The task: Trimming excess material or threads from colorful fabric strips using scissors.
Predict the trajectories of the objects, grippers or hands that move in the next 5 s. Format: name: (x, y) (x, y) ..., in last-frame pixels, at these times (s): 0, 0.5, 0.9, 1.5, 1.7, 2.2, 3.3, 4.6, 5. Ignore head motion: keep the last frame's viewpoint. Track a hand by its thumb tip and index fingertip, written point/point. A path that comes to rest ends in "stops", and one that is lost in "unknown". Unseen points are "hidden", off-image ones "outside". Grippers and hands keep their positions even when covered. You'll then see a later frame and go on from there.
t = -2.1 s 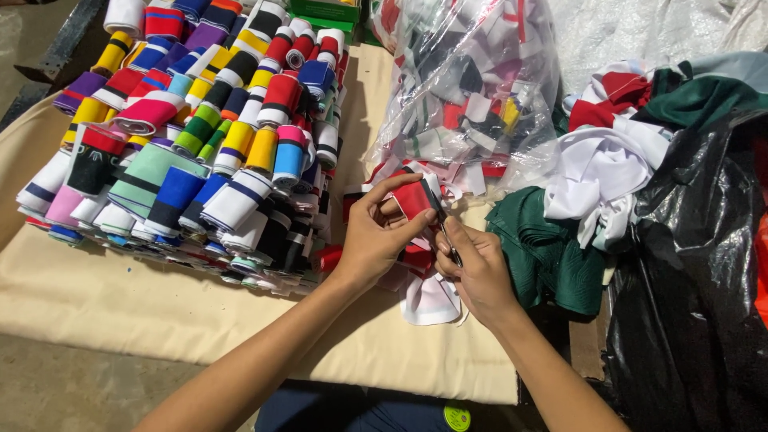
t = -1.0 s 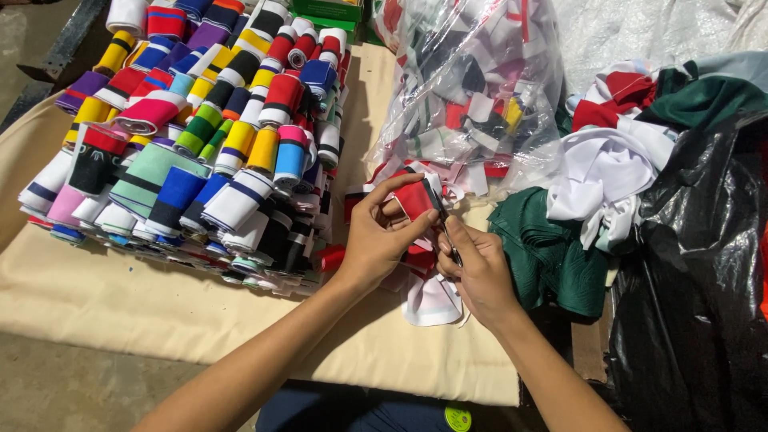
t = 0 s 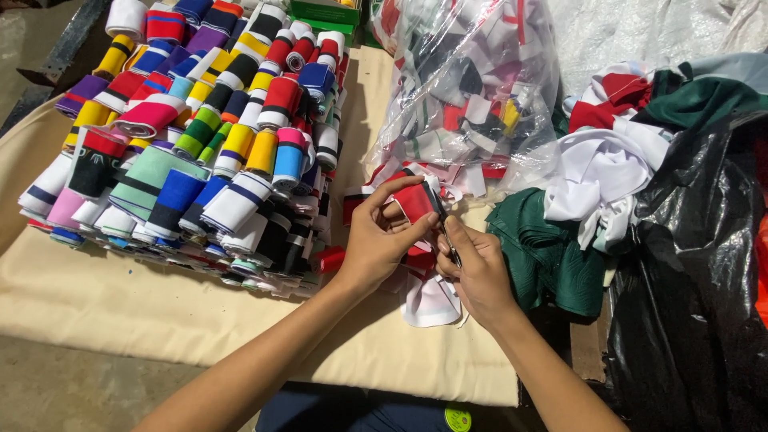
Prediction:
right hand: (451, 213)/(442, 251) (450, 213)/(443, 250) (450, 213)/(442, 248) (452, 214)/(440, 248) (452, 214)/(440, 246) (451, 213)/(440, 246) (449, 214)/(439, 251) (448, 230)/(435, 213) (446, 231)/(434, 214)

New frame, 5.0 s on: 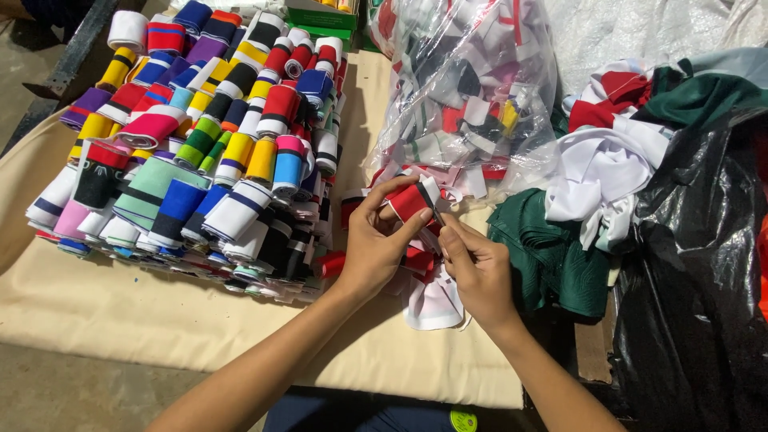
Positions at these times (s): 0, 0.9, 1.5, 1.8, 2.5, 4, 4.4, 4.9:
left hand: (426, 214)/(412, 176) (426, 204)/(417, 180) (425, 205)/(410, 175) (423, 205)/(408, 174) (422, 205)/(404, 173) (425, 210)/(397, 171) (428, 211)/(397, 177) (426, 209)/(398, 181)

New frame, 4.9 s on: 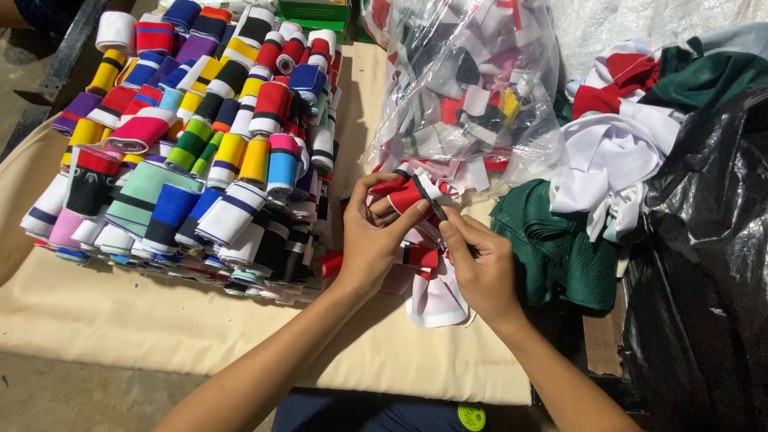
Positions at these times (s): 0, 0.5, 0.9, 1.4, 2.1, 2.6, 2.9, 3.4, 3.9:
left hand: (426, 206)/(397, 178) (424, 206)/(397, 184) (426, 208)/(399, 185) (428, 212)/(406, 190) (430, 214)/(406, 188) (430, 216)/(406, 188) (433, 219)/(407, 186) stops

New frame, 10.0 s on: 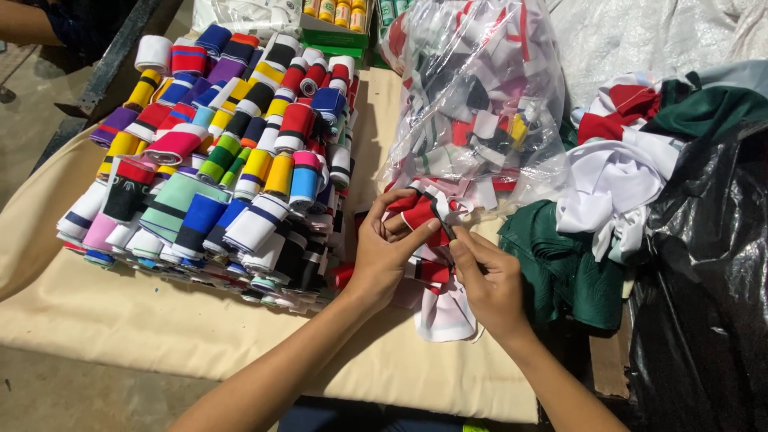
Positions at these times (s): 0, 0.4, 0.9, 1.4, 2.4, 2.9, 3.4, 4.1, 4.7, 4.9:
red fabric strip with black and white edge: (421, 214) (422, 215) (422, 214) (419, 213) (419, 211) (421, 213) (421, 213) (425, 210) (424, 190) (425, 193)
small dark scissors: (449, 230) (449, 231) (449, 230) (447, 229) (447, 229) (449, 230) (448, 230) (453, 227) (453, 207) (454, 209)
left hand: (437, 225)/(413, 191) (437, 224)/(413, 192) (438, 225)/(415, 194) (435, 225)/(411, 191) (434, 222)/(415, 192) (437, 223)/(413, 190) (434, 222)/(413, 193) (440, 220)/(418, 193) (437, 194)/(423, 167) (438, 200)/(420, 168)
right hand: (456, 244)/(443, 227) (456, 242)/(444, 225) (457, 241)/(446, 224) (458, 242)/(445, 225) (456, 241)/(444, 223) (456, 242)/(443, 227) (455, 242)/(439, 230) (458, 240)/(445, 227) (465, 209)/(453, 196) (464, 209)/(442, 222)

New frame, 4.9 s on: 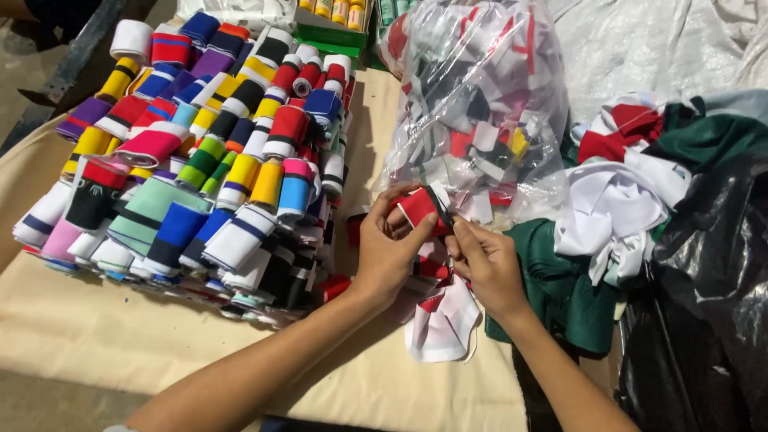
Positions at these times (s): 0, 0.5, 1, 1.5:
left hand: (433, 216)/(416, 180) (426, 215)/(403, 185) (418, 216)/(390, 205) (425, 213)/(413, 191)
right hand: (459, 224)/(436, 235) (460, 222)/(447, 261) (455, 221)/(448, 264) (449, 224)/(435, 265)

